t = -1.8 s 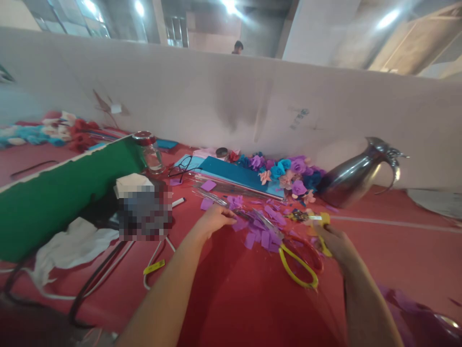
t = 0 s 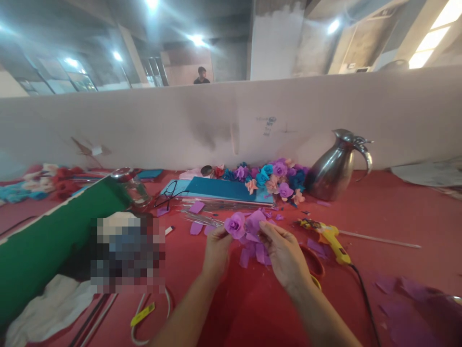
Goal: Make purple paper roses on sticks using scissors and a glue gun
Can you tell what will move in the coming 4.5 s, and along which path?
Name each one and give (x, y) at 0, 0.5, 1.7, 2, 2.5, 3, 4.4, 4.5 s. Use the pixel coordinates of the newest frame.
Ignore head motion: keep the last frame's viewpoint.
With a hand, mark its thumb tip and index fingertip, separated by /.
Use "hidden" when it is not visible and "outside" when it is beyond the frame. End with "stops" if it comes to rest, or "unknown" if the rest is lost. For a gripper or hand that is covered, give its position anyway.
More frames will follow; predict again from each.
purple paper rose on a stick: (236, 226) (238, 227) (242, 227) (244, 228) (243, 229) (236, 219) (247, 228) (244, 223)
left hand: (242, 232)/(241, 228) (246, 232)/(245, 228) (240, 232)/(242, 228) (242, 233)/(245, 228) (244, 234)/(248, 231) (241, 231)/(243, 232) (248, 238)/(253, 236) (246, 235)/(249, 235)
right hand: (261, 225)/(259, 224) (260, 224)/(257, 222) (254, 233)/(251, 228) (248, 234)/(245, 227) (244, 237)/(242, 231) (250, 232)/(248, 225) (244, 236)/(244, 235) (241, 239)/(242, 233)

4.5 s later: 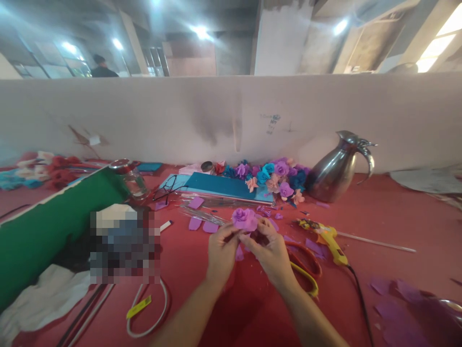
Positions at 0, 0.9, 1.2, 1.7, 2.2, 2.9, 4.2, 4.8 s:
purple paper rose on a stick: (245, 220) (244, 217) (245, 218) (243, 217) (244, 217) (241, 227) (245, 237) (240, 229)
left hand: (246, 232)/(249, 232) (247, 232)/(243, 237) (250, 233)/(246, 237) (250, 233)/(243, 233) (246, 230)/(246, 225) (247, 234)/(244, 225) (248, 243)/(249, 237) (240, 234)/(240, 230)
right hand: (242, 236)/(242, 230) (248, 230)/(246, 232) (249, 230)/(248, 234) (247, 232)/(247, 233) (249, 229)/(248, 230) (246, 233)/(242, 226) (257, 226)/(256, 233) (257, 226)/(253, 235)

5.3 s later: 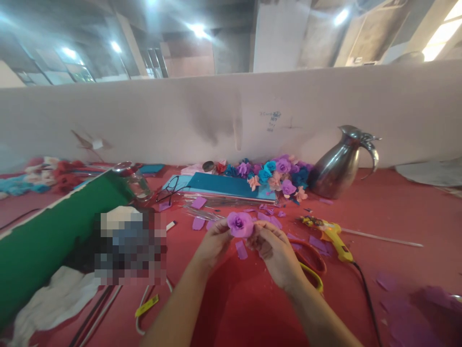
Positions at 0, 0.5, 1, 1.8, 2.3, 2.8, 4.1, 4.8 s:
yellow hot glue gun: (331, 231) (331, 231) (331, 231) (331, 231) (330, 229) (332, 223) (273, 227) (273, 227)
purple paper rose on a stick: (240, 225) (240, 212) (246, 213) (235, 205) (228, 201) (232, 202) (241, 207) (240, 207)
left hand: (241, 231)/(241, 226) (242, 225)/(241, 221) (248, 228)/(245, 225) (237, 220)/(233, 216) (230, 217)/(226, 213) (232, 217)/(231, 213) (237, 223)/(236, 217) (236, 222)/(236, 217)
right hand: (257, 227)/(255, 234) (256, 226)/(249, 229) (249, 231)/(245, 225) (260, 232)/(254, 228) (324, 233)/(335, 247) (328, 224)/(338, 239) (262, 235)/(258, 230) (261, 235)/(258, 232)

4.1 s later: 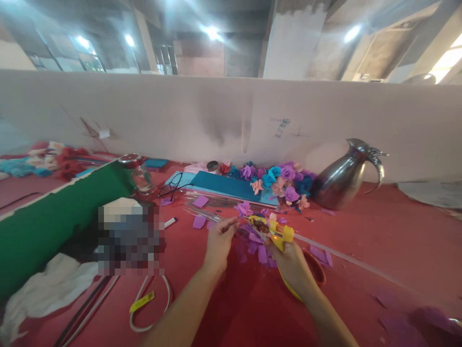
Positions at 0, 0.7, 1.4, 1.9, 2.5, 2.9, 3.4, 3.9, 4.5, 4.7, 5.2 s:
yellow hot glue gun: (278, 231) (278, 231) (282, 231) (280, 231) (282, 232) (325, 230) (329, 239) stops
purple paper rose on a stick: (244, 209) (244, 209) (243, 209) (245, 209) (243, 211) (234, 215) (216, 207) (228, 208) (220, 201) (196, 196) (169, 190)
left hand: (239, 225)/(239, 219) (239, 224)/(239, 219) (239, 223)/(237, 218) (241, 224)/(240, 220) (240, 224)/(238, 220) (237, 220)/(235, 218) (223, 212)/(219, 204) (227, 215)/(227, 209) (217, 210)/(216, 206) (196, 202)/(191, 201) (178, 200)/(173, 201)
right hand: (264, 239)/(259, 233) (264, 239)/(259, 236) (268, 238)/(265, 244) (266, 239)/(263, 241) (268, 238)/(265, 244) (312, 230)/(313, 243) (306, 267)/(297, 258) (262, 238)/(257, 241) (272, 243)/(265, 242) (251, 257)/(243, 250) (223, 242)/(219, 247)

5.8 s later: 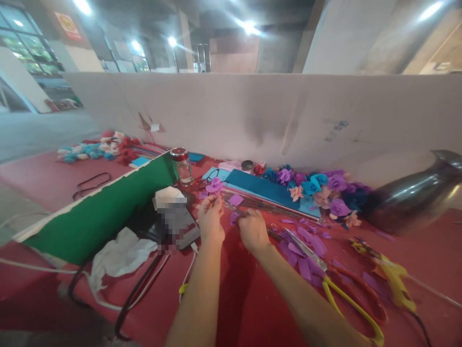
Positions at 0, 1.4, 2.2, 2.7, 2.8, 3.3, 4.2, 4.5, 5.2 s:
purple paper rose on a stick: (214, 186) (226, 197) (280, 208) (284, 211) (285, 211) (292, 228) (267, 212) (259, 212) (250, 207)
purple paper petal: (235, 218) (235, 215) (301, 231) (305, 230) (306, 230) (313, 233) (290, 229) (283, 227) (278, 224)
left hand: (224, 197)/(218, 200) (233, 203)/(227, 208) (283, 224)/(277, 223) (296, 232)/(291, 227) (298, 233)/(292, 228) (301, 237)/(298, 235) (292, 229)/(282, 229) (284, 223)/(270, 230) (281, 222)/(270, 224)
right hand: (240, 226)/(238, 229) (242, 216)/(237, 218) (307, 231)/(305, 233) (312, 230)/(305, 229) (313, 230)/(306, 229) (319, 230)/(310, 233) (313, 236)/(306, 242) (352, 297)/(334, 271) (347, 289)/(325, 264)

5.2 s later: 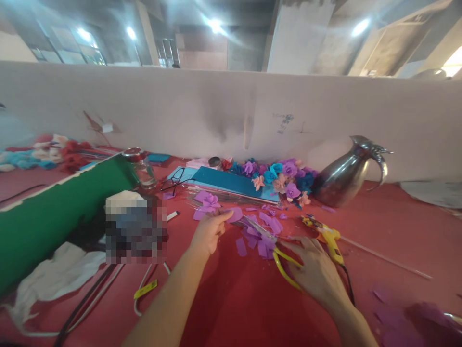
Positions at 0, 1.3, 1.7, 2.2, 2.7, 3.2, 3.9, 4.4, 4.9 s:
yellow hot glue gun: (328, 235) (336, 223) (280, 218) (274, 213) (270, 226) (260, 237) stops
purple paper rose on a stick: (207, 202) (210, 206) (217, 212) (218, 205) (219, 206) (222, 208) stops
purple paper petal: (235, 214) (233, 214) (243, 215) (239, 224) (230, 233) stops
left hand: (235, 212)/(227, 216) (233, 215)/(223, 218) (244, 218)/(232, 221) (238, 221)/(234, 220) (230, 229)/(224, 231) (229, 231)/(227, 232) (230, 236)/(226, 233) (230, 233)/(225, 232) (228, 233)/(222, 232)
right hand: (295, 261)/(280, 243) (326, 237)/(332, 235) (259, 225)/(264, 222) (255, 226)/(262, 224) (260, 239)/(270, 248) (252, 247)/(253, 250) (256, 243)/(260, 255) unknown

